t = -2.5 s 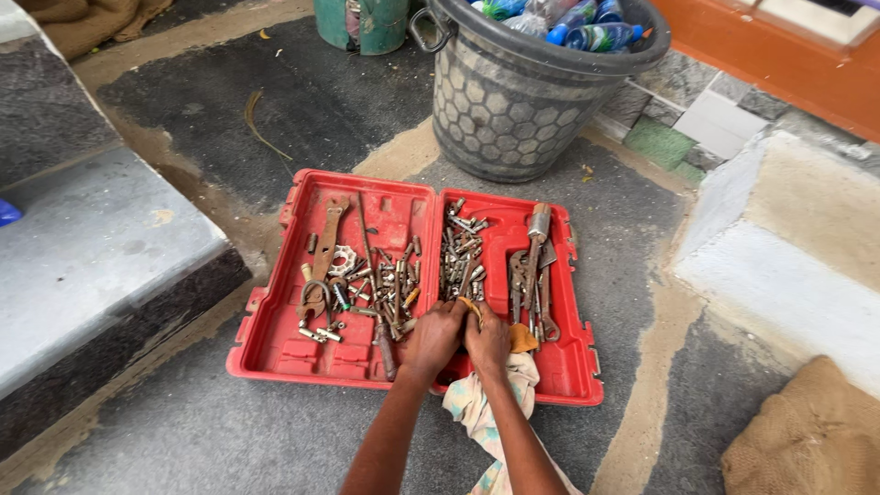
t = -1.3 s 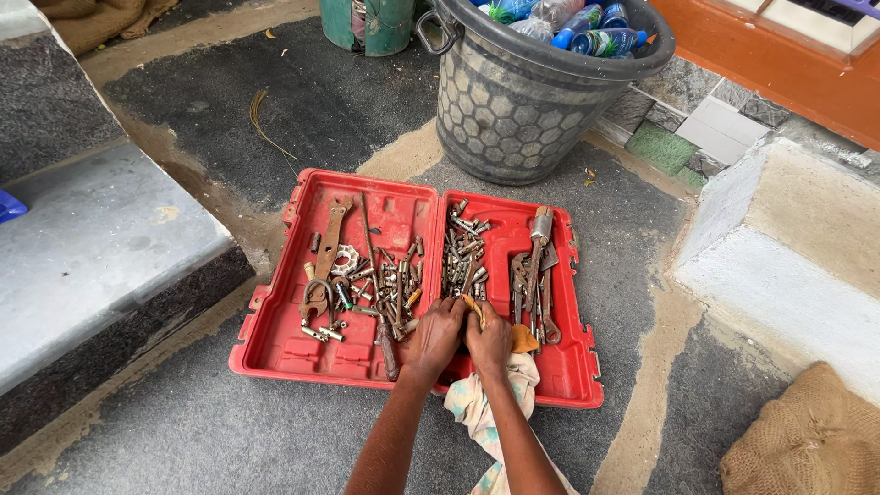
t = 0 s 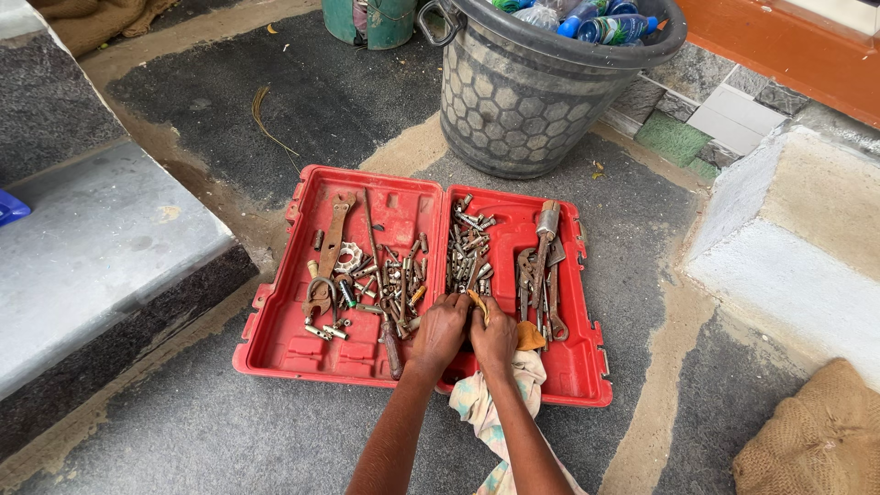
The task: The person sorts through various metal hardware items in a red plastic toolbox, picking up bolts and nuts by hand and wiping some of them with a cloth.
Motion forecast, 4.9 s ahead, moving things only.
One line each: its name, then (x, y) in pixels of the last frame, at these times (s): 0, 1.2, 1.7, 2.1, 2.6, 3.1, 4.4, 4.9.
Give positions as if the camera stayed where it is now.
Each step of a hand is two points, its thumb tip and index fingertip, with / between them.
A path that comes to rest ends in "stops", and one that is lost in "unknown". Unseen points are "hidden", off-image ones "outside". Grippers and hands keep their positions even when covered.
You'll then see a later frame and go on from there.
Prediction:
right hand: (479, 310)/(481, 301) (479, 310)/(482, 300) (480, 307)/(483, 298) (482, 307)/(481, 298) (481, 314)/(486, 302) (480, 328)/(487, 315) (474, 336)/(482, 323) (473, 338)/(482, 328)

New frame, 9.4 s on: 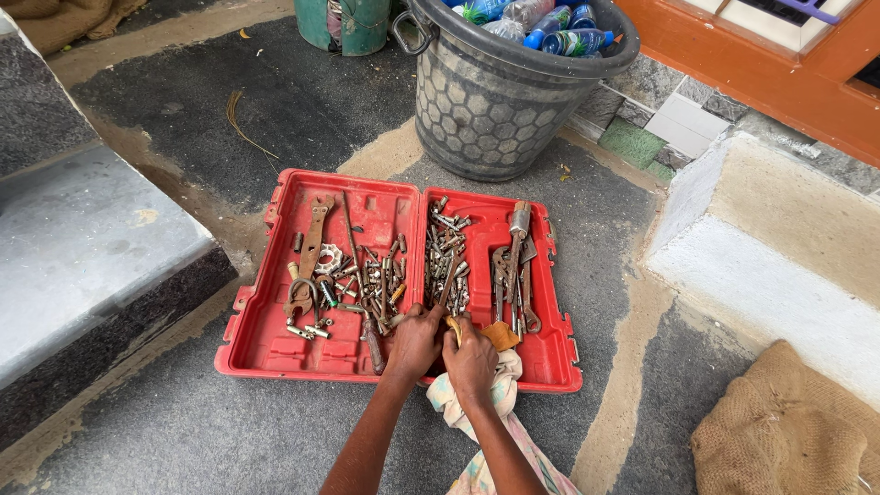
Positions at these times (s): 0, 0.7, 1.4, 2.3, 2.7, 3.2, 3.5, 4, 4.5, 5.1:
long rusty metal tool: (445, 290) (446, 289) (444, 291) (446, 289) (445, 289) (444, 289) (445, 290) (446, 290) (446, 288) (429, 298)
left hand: (439, 333)/(442, 310) (441, 330)/(441, 310) (443, 325)/(440, 311) (441, 326)/(440, 309) (442, 325)/(440, 309) (444, 325)/(440, 310) (443, 324)/(439, 310) (443, 324)/(440, 312) (441, 325)/(441, 310) (438, 307)/(434, 293)
right hand: (454, 333)/(459, 322) (455, 331)/(462, 321) (457, 332)/(464, 320) (456, 330)/(463, 319) (457, 329)/(462, 318) (456, 329)/(461, 318) (458, 331)/(462, 318) (459, 331)/(464, 319) (456, 330)/(464, 317) (450, 315)/(451, 299)

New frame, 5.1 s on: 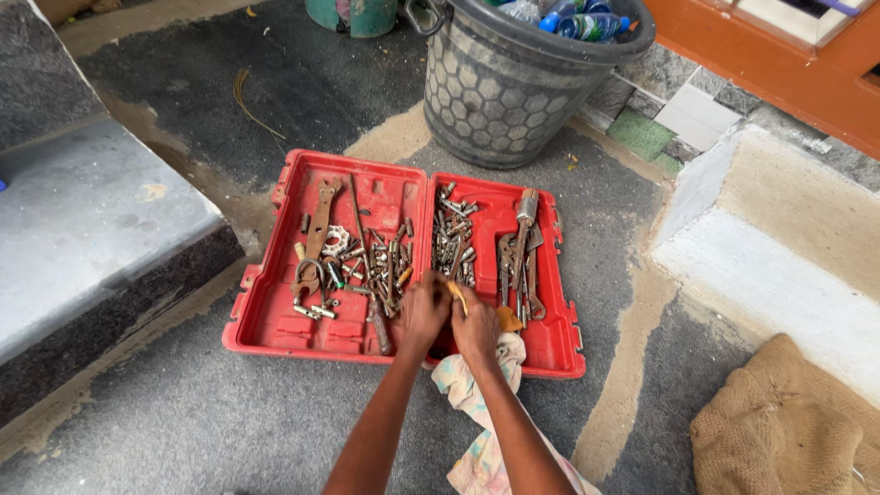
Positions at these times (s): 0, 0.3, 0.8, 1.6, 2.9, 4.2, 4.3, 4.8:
orange-brown sandpaper piece: (502, 318) (492, 308) (453, 276) (450, 270) (497, 310) stops
long rusty metal tool: (437, 282) (430, 283) (436, 285) (432, 280) (459, 269) stops
left hand: (445, 291)/(441, 278) (434, 290)/(428, 278) (434, 287)/(432, 276) (428, 286)/(430, 273) (461, 312)/(472, 301) (453, 290)/(455, 281) (454, 297)/(458, 282) (455, 287)/(454, 282)
right hand: (457, 300)/(458, 284) (446, 287)/(446, 274) (452, 283)/(450, 273) (444, 277)/(445, 265) (518, 299)/(525, 295) (473, 319)/(474, 299) stops

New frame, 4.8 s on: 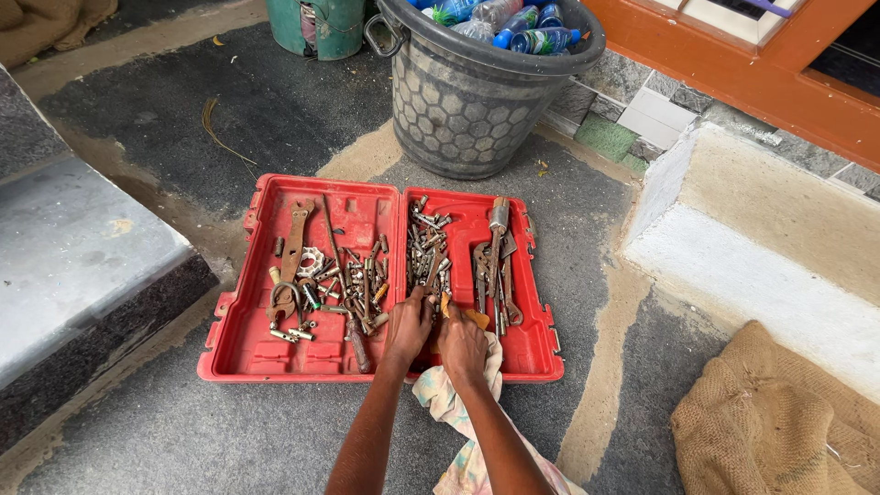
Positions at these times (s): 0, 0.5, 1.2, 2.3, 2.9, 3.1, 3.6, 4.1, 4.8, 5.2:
right hand: (453, 327)/(453, 305) (452, 321)/(453, 307) (449, 327)/(452, 306) (449, 329)/(452, 306) (449, 331)/(451, 307) (449, 331)/(451, 307) (450, 333)/(453, 309) (447, 326)/(450, 311) (442, 311)/(444, 295) (447, 315)/(440, 291)

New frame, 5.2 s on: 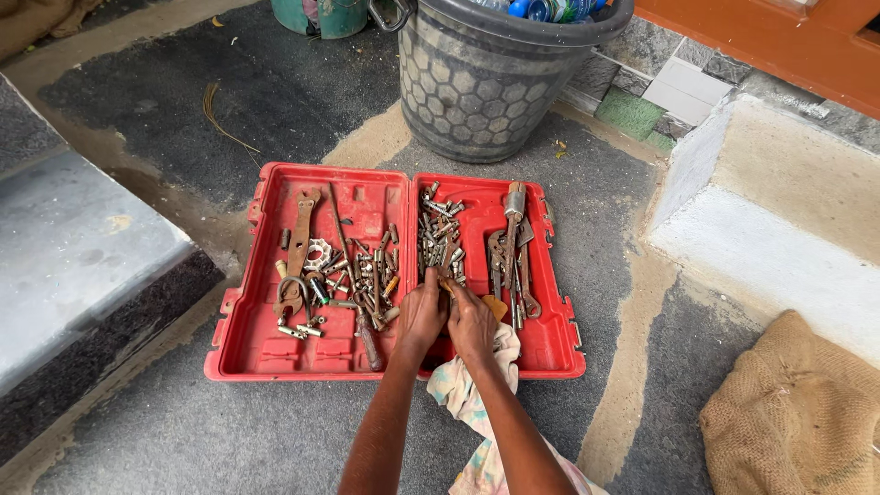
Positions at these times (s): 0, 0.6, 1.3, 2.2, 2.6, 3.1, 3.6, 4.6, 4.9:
left hand: (440, 295)/(435, 273) (431, 300)/(431, 270) (436, 295)/(431, 274) (426, 296)/(430, 275) (418, 297)/(420, 272) (437, 296)/(439, 285) stops

